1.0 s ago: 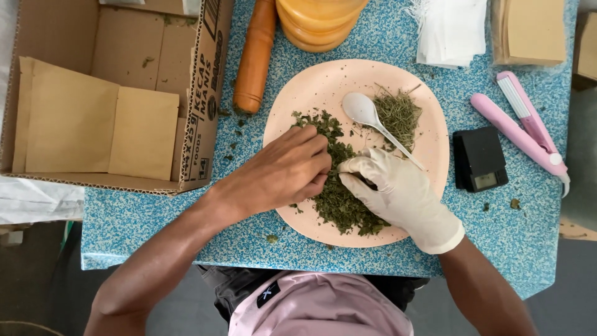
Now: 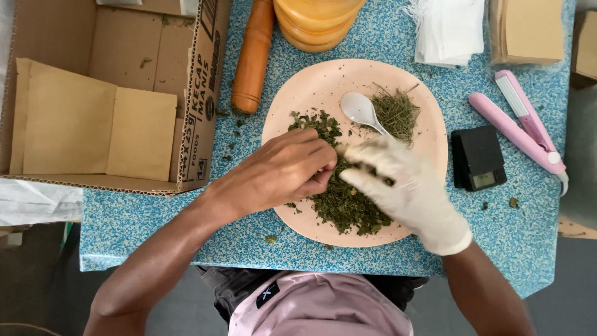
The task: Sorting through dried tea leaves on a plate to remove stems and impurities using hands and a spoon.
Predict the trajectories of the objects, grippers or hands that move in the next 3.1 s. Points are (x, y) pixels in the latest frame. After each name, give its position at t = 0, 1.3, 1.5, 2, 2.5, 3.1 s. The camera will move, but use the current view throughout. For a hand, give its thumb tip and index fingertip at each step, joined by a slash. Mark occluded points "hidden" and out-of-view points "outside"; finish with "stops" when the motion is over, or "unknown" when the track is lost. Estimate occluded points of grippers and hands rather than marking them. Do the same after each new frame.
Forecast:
left hand: (326, 176)/(327, 173) (305, 133)/(302, 133) (296, 145)/(307, 135) (315, 158)/(329, 155) (298, 129)/(305, 128) (275, 133)/(310, 120)
right hand: (346, 179)/(345, 153) (425, 116)/(425, 104) (388, 137)/(381, 128) (333, 176)/(332, 150) (358, 167)/(363, 167) (380, 144)/(364, 132)

